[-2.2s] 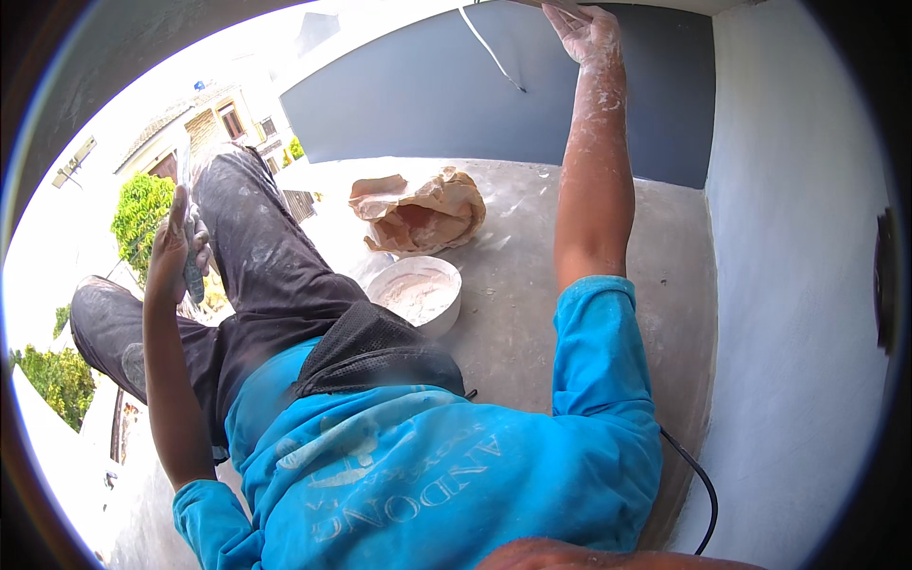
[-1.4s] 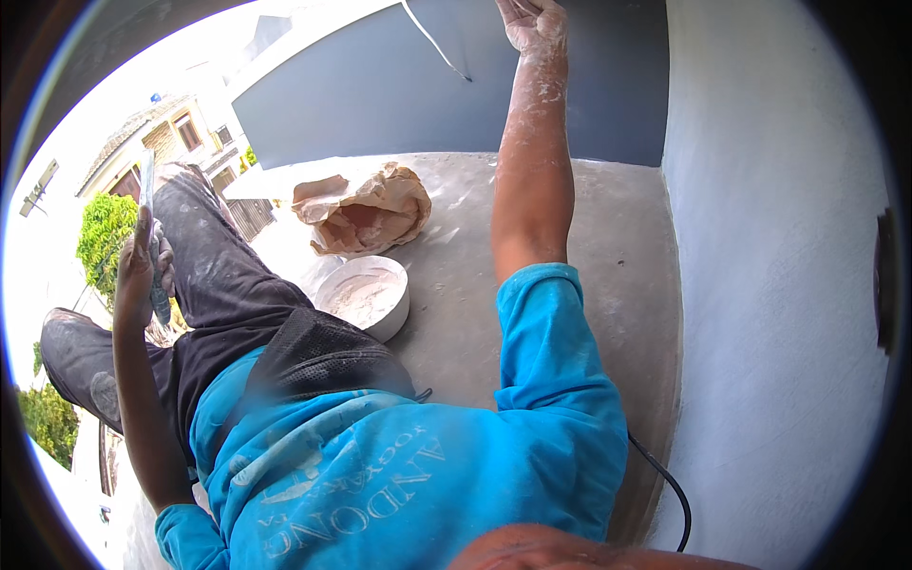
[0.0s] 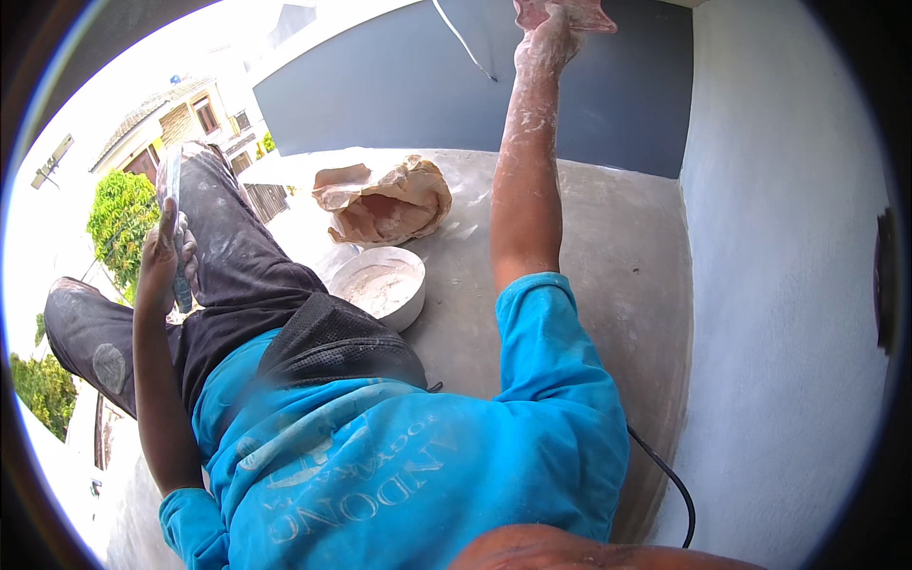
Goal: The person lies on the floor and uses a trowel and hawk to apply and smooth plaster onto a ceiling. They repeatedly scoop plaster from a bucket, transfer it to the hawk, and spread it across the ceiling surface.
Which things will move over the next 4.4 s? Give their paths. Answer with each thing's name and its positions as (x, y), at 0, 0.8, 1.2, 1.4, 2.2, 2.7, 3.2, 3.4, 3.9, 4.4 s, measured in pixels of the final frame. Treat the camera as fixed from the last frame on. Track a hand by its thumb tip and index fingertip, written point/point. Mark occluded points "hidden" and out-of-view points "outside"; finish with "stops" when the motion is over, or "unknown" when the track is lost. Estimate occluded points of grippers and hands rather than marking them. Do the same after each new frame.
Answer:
wide red plastic plaster spreader: (567, 10) hidden hidden hidden (539, 2) outside outside outside outside (529, 6)
narrow metal putty knife: (175, 225) (168, 237) (172, 235) (174, 236) (240, 182) (233, 193) (226, 201) (231, 198) (229, 197) (213, 204)
left hand: (167, 201)/(185, 231) (158, 212)/(176, 243) (167, 211)/(181, 242) (168, 210)/(182, 240) (232, 165)/(248, 171) (220, 177)/(239, 184) (217, 183)/(236, 193) (220, 181)/(238, 193) (220, 182)/(238, 192) (205, 188)/(220, 199)
right hand: outside outside outside outside (517, 18)/(542, 13) outside outside outside outside (532, 4)/outside

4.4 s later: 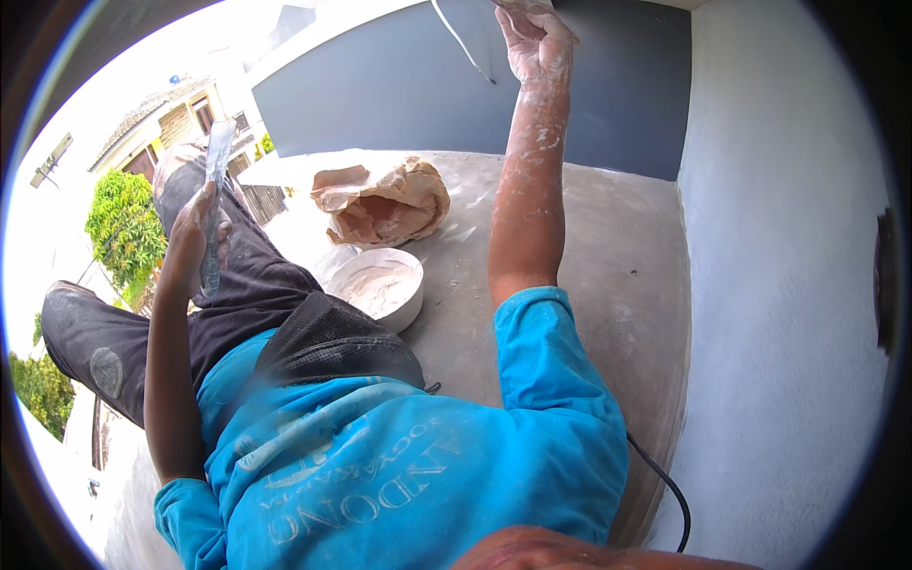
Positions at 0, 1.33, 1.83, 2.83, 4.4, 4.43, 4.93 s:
wide red plastic plaster spreader: (533, 7) hidden hidden (598, 12) (682, 24) (672, 19) (681, 15)
narrow metal putty knife: (212, 202) (215, 201) (219, 205) (212, 211) stops
left hand: (204, 186)/(219, 197) (208, 187)/(220, 205) (209, 189)/(223, 199) (204, 197)/(218, 222) stops
right hand: (536, 6)/outside outside outside outside outside outside outside

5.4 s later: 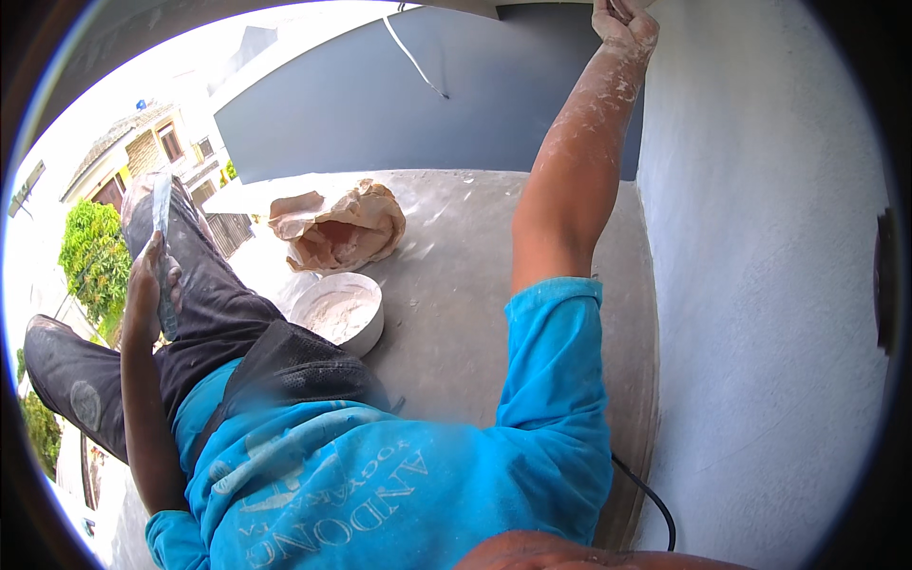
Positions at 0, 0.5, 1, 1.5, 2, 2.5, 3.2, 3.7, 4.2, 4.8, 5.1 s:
wide red plastic plaster spreader: (627, 4) (678, 6) (665, 11) (576, 9) (645, 4) (475, 7) (460, 46) (282, 134) (233, 168) (259, 148) (217, 187)
narrow metal putty knife: (162, 249) (169, 251) (166, 258) (168, 256) (165, 249) (168, 251) (155, 232) (161, 245) (160, 233) (179, 226) (171, 227)
left hand: (154, 233)/(170, 254) (161, 234)/(175, 259) (157, 242)/(171, 262) (158, 238)/(173, 264) (159, 233)/(172, 253) (157, 235)/(172, 260) (154, 232)/(164, 238) (153, 235)/(173, 240) (149, 232)/(173, 221) (166, 236)/(178, 227) (155, 233)/(173, 218)
right hand: outside (662, 10)/(674, 8) (642, 27)/(663, 22) outside (630, 2)/outside outside (477, 70)/(486, 43) (299, 159)/(302, 143) (254, 211)/(251, 175) (263, 188)/(280, 156) (241, 217)/(219, 186)

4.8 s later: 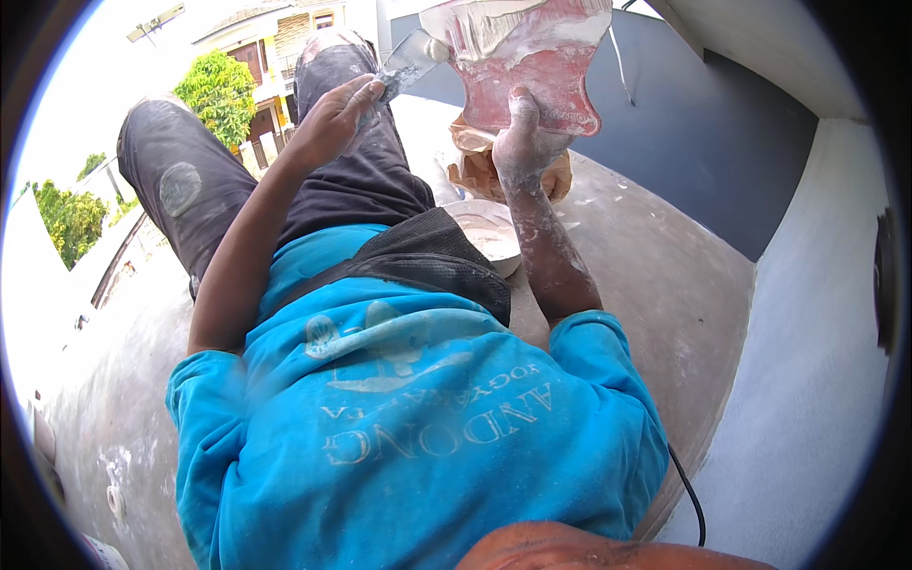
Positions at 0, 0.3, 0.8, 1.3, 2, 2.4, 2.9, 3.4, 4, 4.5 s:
wide red plastic plaster spreader: (523, 57) (467, 65) (520, 51) (474, 54) (479, 51) (485, 67) (450, 56) (460, 57) (657, 102) (708, 63)
narrow metal putty knife: (388, 81) (388, 76) (391, 90) (380, 97) (354, 98) (324, 67) (341, 51) (341, 67) (280, 84) (281, 82)
left hand: (376, 81)/(380, 83) (376, 70)/(387, 71) (378, 88)/(383, 91) (372, 96)/(389, 101) (346, 87)/(360, 107) (327, 74)/(334, 81) (351, 65)/(346, 41) (348, 78)/(349, 52) (295, 86)/(290, 82) (296, 87)/(286, 88)
right hand: (514, 90)/(535, 74) (473, 102)/(473, 65) (506, 82)/(520, 74) (455, 93)/(471, 67) (481, 89)/(487, 71) (489, 81)/(485, 71) (490, 73)/(468, 49) (508, 81)/(483, 47) (675, 129)/(668, 115) (704, 34)/(710, 37)

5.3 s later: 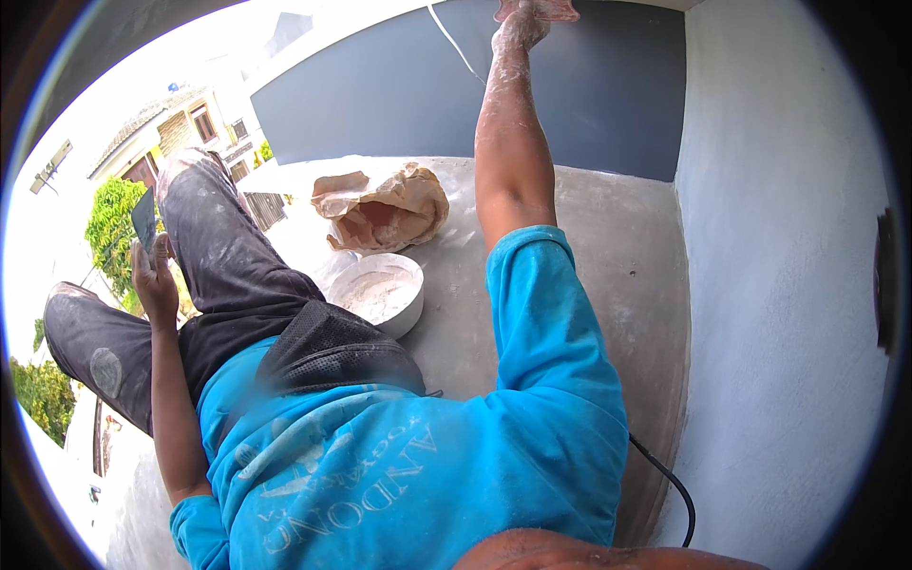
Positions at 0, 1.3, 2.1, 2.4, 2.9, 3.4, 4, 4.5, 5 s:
wide red plastic plaster spreader: (539, 7) (486, 10) (495, 0) outside (466, 4) (475, 18) (556, 14) (590, 16) (530, 15)
narrow metal putty knife: (147, 238) (146, 246) (151, 240) (151, 237) (150, 237) (145, 242) (143, 257) (145, 240) (152, 239)
right hand: outside outside outside outside outside (455, 31)/(488, 14) outside outside outside

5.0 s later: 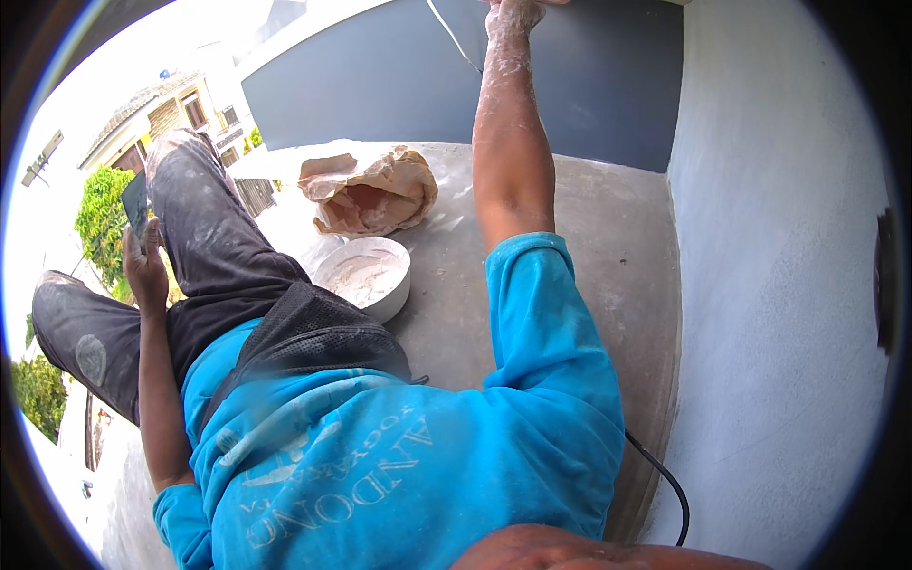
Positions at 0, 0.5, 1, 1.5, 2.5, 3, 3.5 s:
wide red plastic plaster spreader: (530, 1) (532, 3) (534, 5) outside outside outside outside

